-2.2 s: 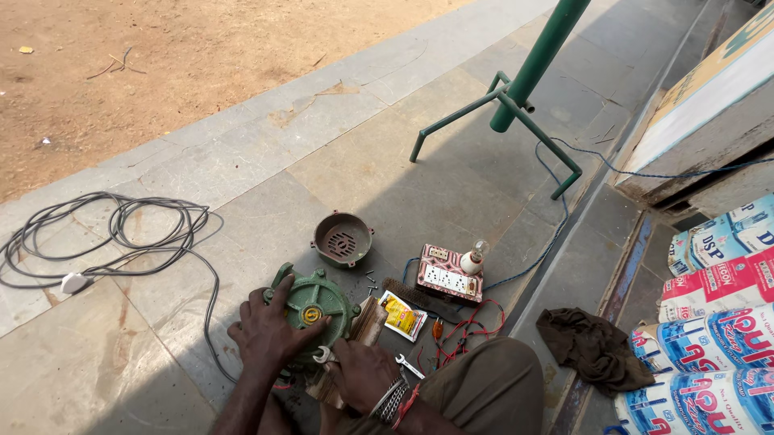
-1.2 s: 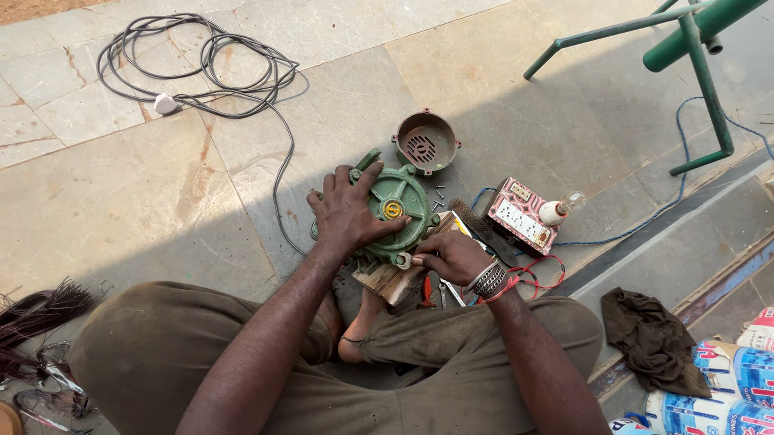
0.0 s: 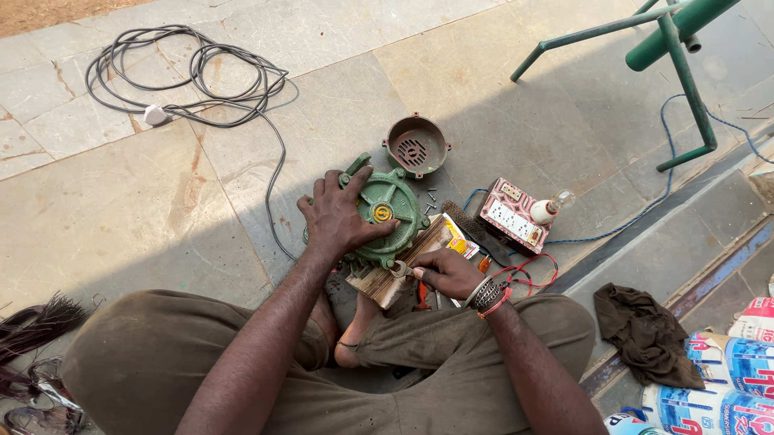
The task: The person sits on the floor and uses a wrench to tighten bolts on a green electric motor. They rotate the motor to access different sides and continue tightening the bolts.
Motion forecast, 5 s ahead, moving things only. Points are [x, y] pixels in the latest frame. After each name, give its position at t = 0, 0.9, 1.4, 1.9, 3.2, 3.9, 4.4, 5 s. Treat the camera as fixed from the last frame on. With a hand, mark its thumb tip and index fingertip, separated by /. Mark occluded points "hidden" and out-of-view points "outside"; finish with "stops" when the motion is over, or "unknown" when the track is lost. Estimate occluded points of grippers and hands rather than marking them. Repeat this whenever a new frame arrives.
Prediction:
green electric pump motor: [376, 217] [372, 221] [361, 223] [352, 212] [345, 214] [342, 209] [344, 211] [351, 210]
large open-ended wrench: [422, 273] [370, 330] [353, 279] [316, 274] [330, 267] [347, 248] [338, 257] [343, 286]
left hand: [397, 229]/[368, 171] [371, 193]/[356, 160] [310, 247]/[347, 167] [318, 237]/[332, 163] [304, 243]/[328, 164] [302, 236]/[323, 159] [306, 239]/[327, 161] [311, 233]/[333, 155]
right hand: [416, 273]/[414, 272] [370, 316]/[353, 312] [353, 274]/[338, 271] [319, 260]/[301, 269] [330, 266]/[331, 282] [353, 247]/[353, 255] [338, 256]/[345, 277] [339, 285]/[341, 293]

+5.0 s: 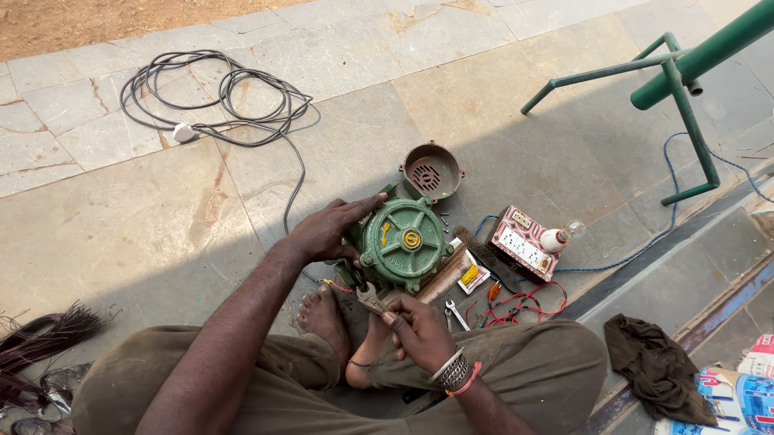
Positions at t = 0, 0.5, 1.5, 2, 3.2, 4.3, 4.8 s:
green electric pump motor: [398, 243] [393, 244] [399, 241] [404, 223] [399, 196] [399, 193] [398, 189]
large open-ended wrench: [388, 317] [391, 269] [382, 313] [404, 158] [395, 136] [392, 133] [368, 138]
left hand: [357, 264]/[384, 191] [356, 273]/[380, 195] [362, 256]/[376, 190] [398, 201]/[376, 190] [394, 175]/[372, 164] [392, 174]/[372, 163] [386, 175]/[369, 156]
right hand: [386, 316]/[386, 323] [393, 268]/[409, 271] [387, 312]/[375, 320] [398, 147]/[413, 152] [390, 115]/[409, 121] [380, 110]/[404, 116] [346, 138]/[365, 122]

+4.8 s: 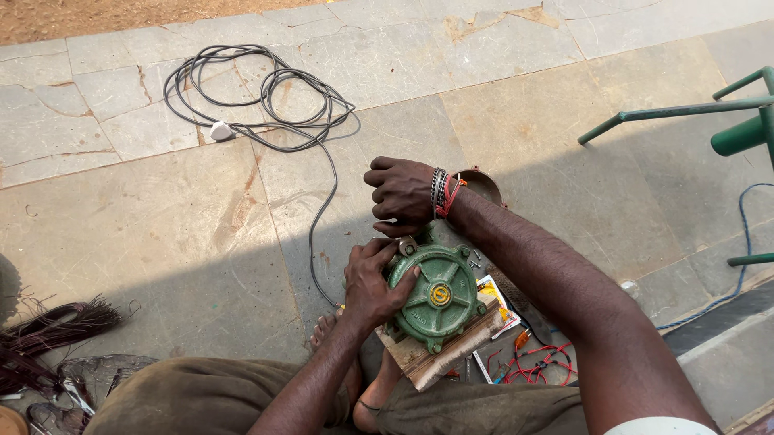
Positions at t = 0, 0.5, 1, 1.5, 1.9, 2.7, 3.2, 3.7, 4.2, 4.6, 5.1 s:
green electric pump motor: [432, 294] [435, 289] [437, 294] [436, 286] [434, 283] [441, 286] [437, 285] [434, 281] [438, 304] [442, 329] [461, 340]
large open-ended wrench: [403, 232] [412, 220] [434, 230] [423, 211] [410, 212] [437, 224] [428, 219] [430, 223] [441, 243] [507, 276] [518, 294]
left hand: [418, 275]/[401, 244] [413, 275]/[403, 238] [416, 284]/[406, 246] [415, 273]/[406, 237] [413, 270]/[405, 235] [420, 272]/[408, 236] [417, 271]/[407, 235] [416, 268]/[407, 234] [417, 288]/[410, 252] [436, 317]/[422, 258] [476, 400]/[477, 294]
right hand: [376, 230]/[402, 211] [415, 217]/[411, 199] [434, 234]/[452, 219] [428, 219]/[431, 190] [418, 220]/[417, 195] [441, 225]/[452, 214] [431, 227]/[444, 198] [431, 228]/[442, 214] [446, 245]/[464, 238] [498, 282]/[523, 275] [508, 294]/[514, 282]

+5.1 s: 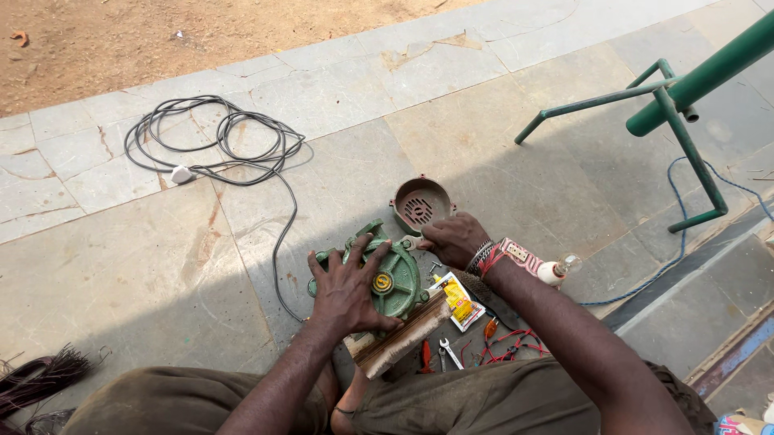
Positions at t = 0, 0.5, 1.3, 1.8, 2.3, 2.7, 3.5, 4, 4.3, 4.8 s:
green electric pump motor: [376, 284] [374, 283] [369, 285] [372, 279] [371, 279] [371, 284] [375, 276] [371, 282] [369, 291] [366, 300]
large open-ended wrench: [427, 243] [426, 226] [421, 266] [414, 221] [405, 227] [425, 246] [414, 224] [422, 248] [446, 261] [436, 294]
left hand: [395, 333]/[385, 243] [393, 333]/[383, 245] [389, 333]/[380, 246] [392, 328]/[381, 244] [392, 329]/[382, 242] [391, 333]/[381, 246] [398, 322]/[386, 236] [388, 333]/[379, 244] [387, 342]/[377, 252] [386, 351]/[375, 259]
right hand: [416, 243]/[425, 236] [420, 226]/[434, 233] [416, 258]/[425, 264] [410, 220]/[422, 219] [396, 225]/[407, 216] [426, 252]/[428, 240] [409, 215]/[417, 212] [422, 251]/[424, 243] [436, 261]/[443, 259] [425, 294]/[435, 294]

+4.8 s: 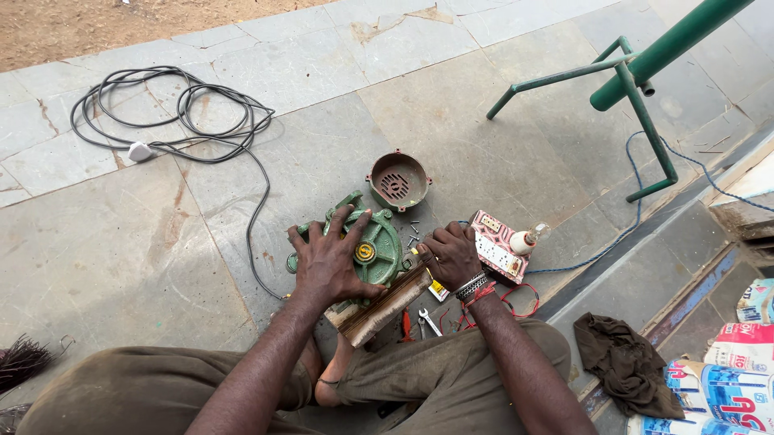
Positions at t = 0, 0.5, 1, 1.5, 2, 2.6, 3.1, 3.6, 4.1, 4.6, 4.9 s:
green electric pump motor: [359, 254] [358, 255] [349, 271] [347, 268] [347, 262] [346, 264] [341, 256] [351, 258] stops
large open-ended wrench: [426, 248] [419, 279] [425, 315] [376, 324] [350, 351] [382, 320] [359, 352] [380, 317] [357, 343] [388, 310] [380, 305]
left hand: [381, 302]/[367, 214] [374, 304]/[363, 214] [339, 342]/[367, 244] [337, 329]/[350, 247] [340, 317]/[344, 239] [341, 319]/[343, 242] [340, 313]/[337, 236] [349, 314]/[348, 238] [344, 312]/[348, 239] [353, 310]/[350, 237] [354, 306]/[348, 232]
right hand: [416, 248]/[424, 249] [399, 303]/[422, 270] [421, 313]/[420, 309] [369, 324]/[378, 325] [350, 337]/[336, 353] [371, 319]/[384, 339] [357, 346]/[349, 369] [371, 312]/[378, 335] [353, 333]/[342, 354] [377, 309]/[380, 323] [369, 303]/[386, 320]

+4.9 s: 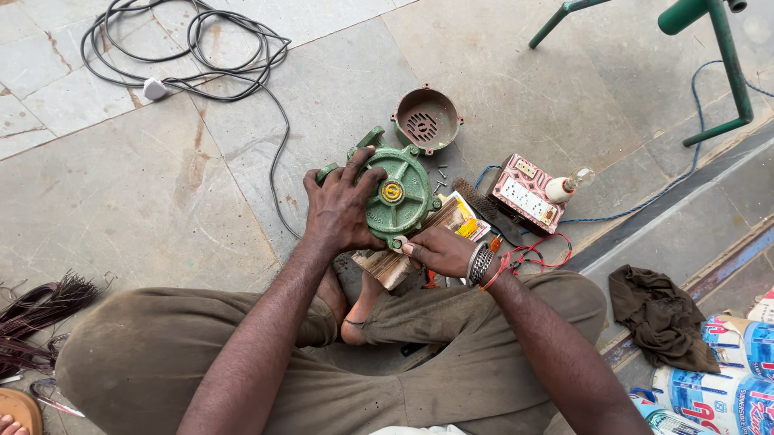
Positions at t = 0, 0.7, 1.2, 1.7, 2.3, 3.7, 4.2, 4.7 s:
green electric pump motor: [386, 196] [389, 192] [387, 196] [387, 194] [383, 211] [395, 187] [392, 125] [382, 118]
large open-ended wrench: [415, 250] [400, 274] [421, 251] [414, 257] [438, 278] hidden hidden hidden
wooden block: [402, 250] [402, 250] [402, 250] [402, 250] [402, 250] [426, 240] [428, 194] [430, 153]
left hand: [388, 250]/[383, 172] [383, 244]/[384, 169] [386, 250]/[384, 173] [381, 249]/[381, 170] [376, 269]/[379, 188] [362, 115]/[348, 128] [388, 67]/[386, 107] [380, 57]/[377, 98]
right hand: [404, 248]/[420, 265] [401, 253]/[385, 270] [412, 247]/[418, 255] [404, 244]/[411, 262] [435, 262]/[427, 274] [460, 204]/[457, 209] unknown

